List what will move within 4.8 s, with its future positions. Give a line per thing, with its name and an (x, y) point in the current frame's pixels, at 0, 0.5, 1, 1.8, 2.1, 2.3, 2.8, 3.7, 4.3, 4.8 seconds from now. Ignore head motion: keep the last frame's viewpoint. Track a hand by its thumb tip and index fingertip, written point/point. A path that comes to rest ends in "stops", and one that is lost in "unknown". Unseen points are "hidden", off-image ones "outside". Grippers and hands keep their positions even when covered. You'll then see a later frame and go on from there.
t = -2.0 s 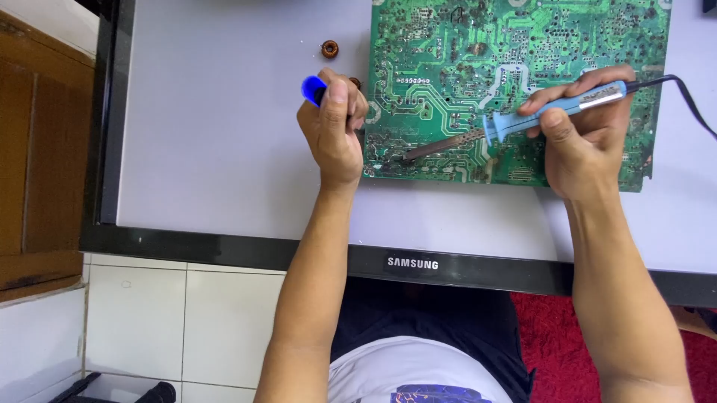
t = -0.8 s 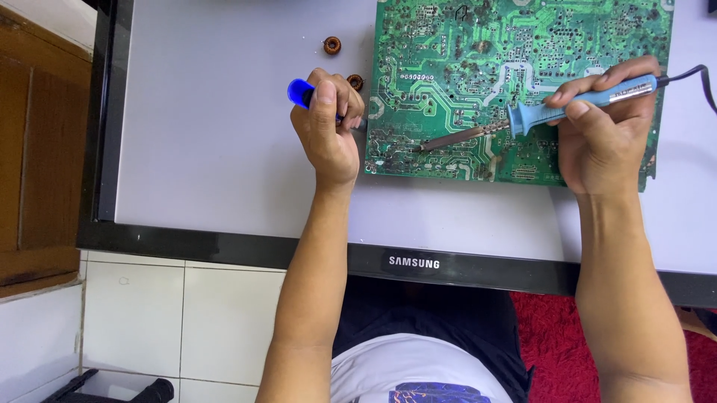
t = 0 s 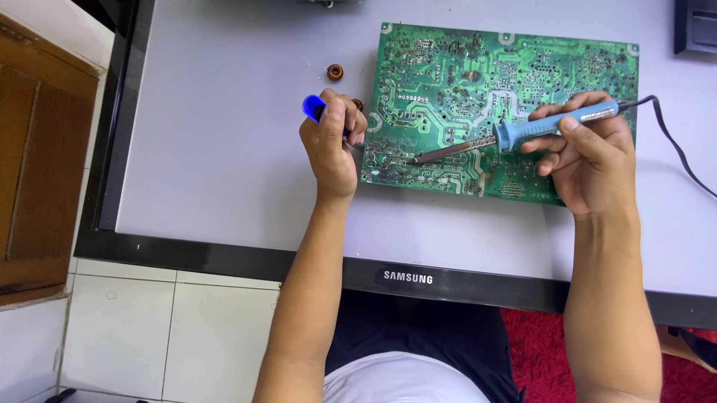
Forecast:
light blue soldering iron: (520, 132) (516, 135) (522, 142) (521, 155) (520, 161) (518, 166) (520, 159) (523, 148) (521, 151) (521, 159)
right hand: (561, 122)/(572, 110) (549, 117)/(570, 109) (566, 142)/(571, 110) (562, 130)/(569, 127) (567, 149)/(560, 155) (562, 158)/(550, 164) (556, 151)/(542, 149) (586, 120)/(554, 145) (581, 129)/(553, 154) (567, 141)/(549, 164)

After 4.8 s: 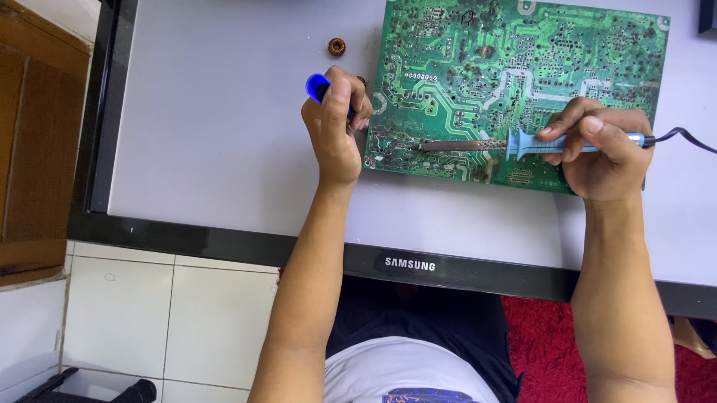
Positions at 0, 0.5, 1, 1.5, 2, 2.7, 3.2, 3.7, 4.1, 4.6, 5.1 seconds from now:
blue desoldering pump: (333, 100) (333, 98) (331, 96) (332, 98) (333, 96) (307, 109) (317, 106) (345, 124) (317, 137) (303, 136) (329, 134)
left hand: (345, 86)/(358, 113) (344, 83)/(358, 111) (342, 82)/(354, 110) (343, 82)/(355, 112) (345, 81)/(357, 110) (297, 88)/(321, 109) (333, 86)/(347, 61) (360, 112)/(378, 110) (329, 121)/(339, 142) (309, 120)/(328, 138) (341, 119)/(356, 138)
right hand: (583, 125)/(562, 150) (576, 133)/(560, 157) (570, 136)/(557, 161) (571, 144)/(562, 164) (571, 139)/(563, 162) (563, 137)/(557, 160) (565, 139)/(557, 160) (565, 137)/(557, 160) (565, 138)/(555, 160) (575, 136)/(563, 158) (574, 130)/(559, 154)

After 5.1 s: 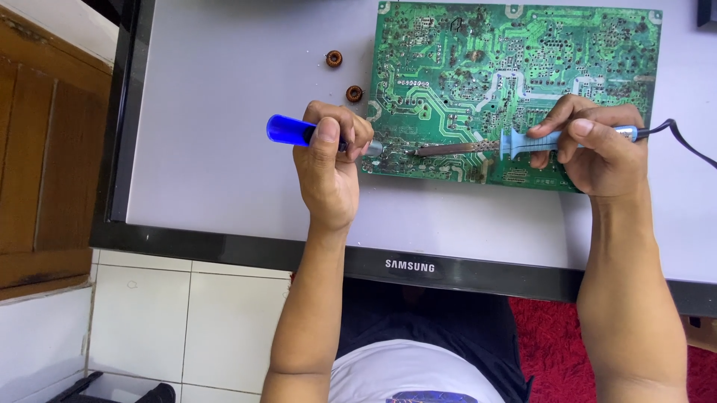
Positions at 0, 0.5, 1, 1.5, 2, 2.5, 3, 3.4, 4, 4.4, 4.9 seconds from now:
blue desoldering pump: (322, 138) (327, 137) (339, 125) (334, 129) (335, 130) (334, 130) (333, 131) (336, 130) (336, 130) (342, 129) (352, 127)
left hand: (332, 124)/(348, 141) (339, 124)/(352, 142) (354, 111)/(367, 131) (348, 114)/(361, 135) (348, 116)/(361, 137) (348, 117)/(361, 138) (347, 117)/(360, 139) (352, 116)/(362, 138) (352, 115)/(364, 136) (357, 115)/(369, 136) (367, 113)/(378, 134)
right hand: (570, 126)/(556, 151) (562, 118)/(554, 136) (553, 138)/(537, 148) (573, 126)/(553, 144) (576, 124)/(555, 142) (579, 123)/(555, 143) (583, 119)/(559, 141) (577, 126)/(554, 142) (562, 138)/(551, 152) (560, 127)/(550, 149) (568, 124)/(559, 149)

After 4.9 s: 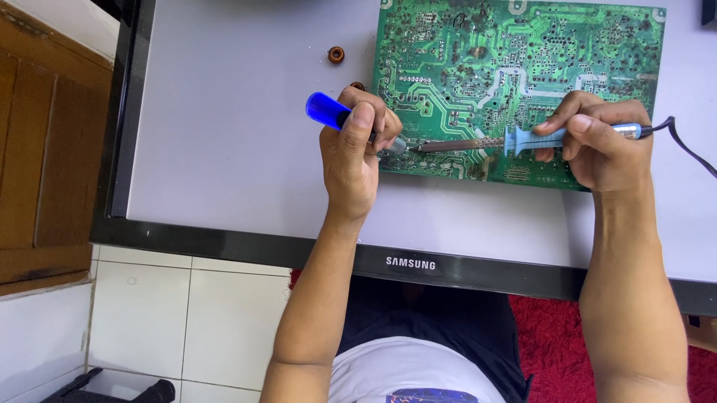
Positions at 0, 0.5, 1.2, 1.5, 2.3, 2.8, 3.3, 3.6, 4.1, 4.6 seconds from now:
light blue soldering iron: (529, 139) (535, 134) (545, 101) (543, 79) (448, 35) (441, 36) (432, 37) (433, 37) (448, 39) (478, 54)
blue desoldering pump: (352, 122) (365, 119) (290, 120) (304, 124) (341, 114) (336, 117) stops
left hand: (366, 108)/(377, 129) (383, 106)/(390, 124) (293, 110)/(312, 115) (266, 131)/(323, 140) (351, 112)/(368, 123) (348, 114)/(359, 125) stops
right hand: (568, 121)/(560, 146) (579, 113)/(568, 143) (595, 87)/(586, 82) (602, 31)/(596, 32) outside outside/(441, 9) outside/(425, 21) outside/(430, 15) outside/(456, 13) (509, 2)/(490, 26)

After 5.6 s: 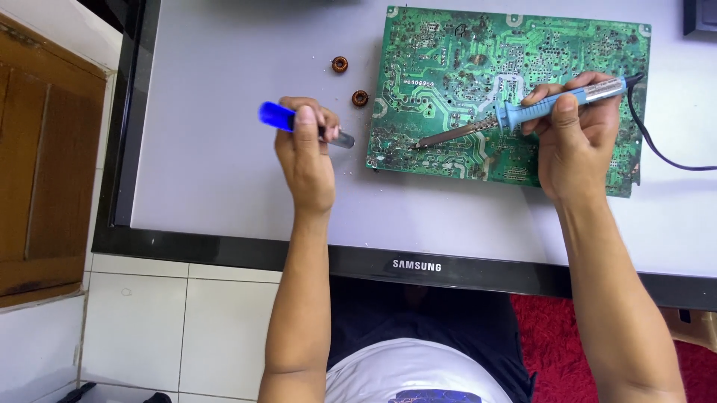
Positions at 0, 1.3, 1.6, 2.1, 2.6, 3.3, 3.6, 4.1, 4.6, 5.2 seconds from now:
light blue soldering iron: (521, 114) (522, 121) (521, 123) (525, 126) (543, 122) (520, 122) (519, 122) (520, 119) (510, 98) (469, 57)
blue desoldering pump: (306, 125) (359, 123) (361, 123) (372, 125) (393, 125) (318, 131) (322, 118) (338, 121) stops
left hand: (304, 111)/(318, 124) (367, 111)/(380, 124) (369, 112)/(382, 125) (381, 113)/(393, 127) (414, 117)/(421, 123) (299, 115)/(336, 143) (325, 104)/(349, 111) (348, 109)/(365, 115) (351, 107)/(363, 120) (348, 110)/(360, 123)
right hand: (566, 96)/(575, 86) (552, 110)/(577, 94) (548, 113)/(578, 96) (553, 116)/(581, 96) (573, 110)/(599, 91) (552, 106)/(569, 96) (551, 105)/(574, 96) (552, 96)/(576, 95) (539, 61)/(563, 61) (481, 14)/(483, 15)

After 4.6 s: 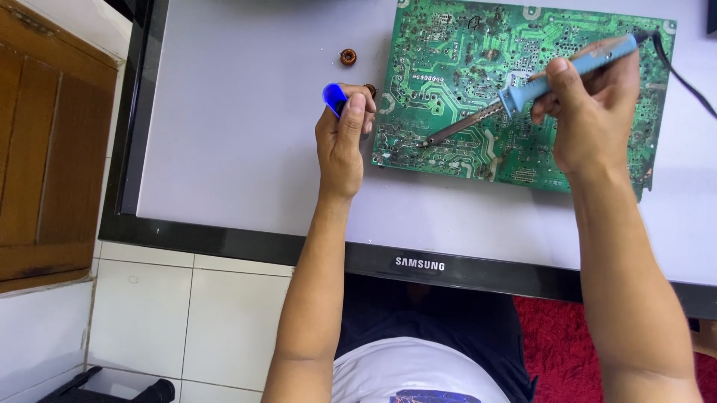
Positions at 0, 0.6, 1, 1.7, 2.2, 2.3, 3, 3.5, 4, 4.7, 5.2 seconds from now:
light blue soldering iron: (524, 94) (483, 51) (461, 42) (451, 35) (452, 38) (450, 36) (477, 40) (485, 44) (507, 53) (552, 57) (502, 55)
blue desoldering pump: (345, 111) (342, 113) (345, 115) (341, 119) (334, 120) (334, 118) (331, 101) (353, 101) (367, 101) (371, 97) (317, 123)
left hand: (359, 100)/(372, 113) (356, 103)/(369, 117) (358, 106)/(370, 120) (354, 110)/(367, 124) (348, 110)/(359, 124) (346, 109)/(360, 123) (340, 85)/(357, 104) (362, 84)/(377, 103) (378, 87)/(391, 106) (404, 90)/(399, 84) (298, 115)/(337, 132)
right hand: (556, 56)/(581, 57) (497, 7)/(499, 8) (466, 1)/(464, 15) outside/(472, 16) (495, 10)/(469, 10) (490, 14)/(464, 10) outside outside outside/(549, 1) (603, 3)/(606, 13) (533, 3)/(539, 5)

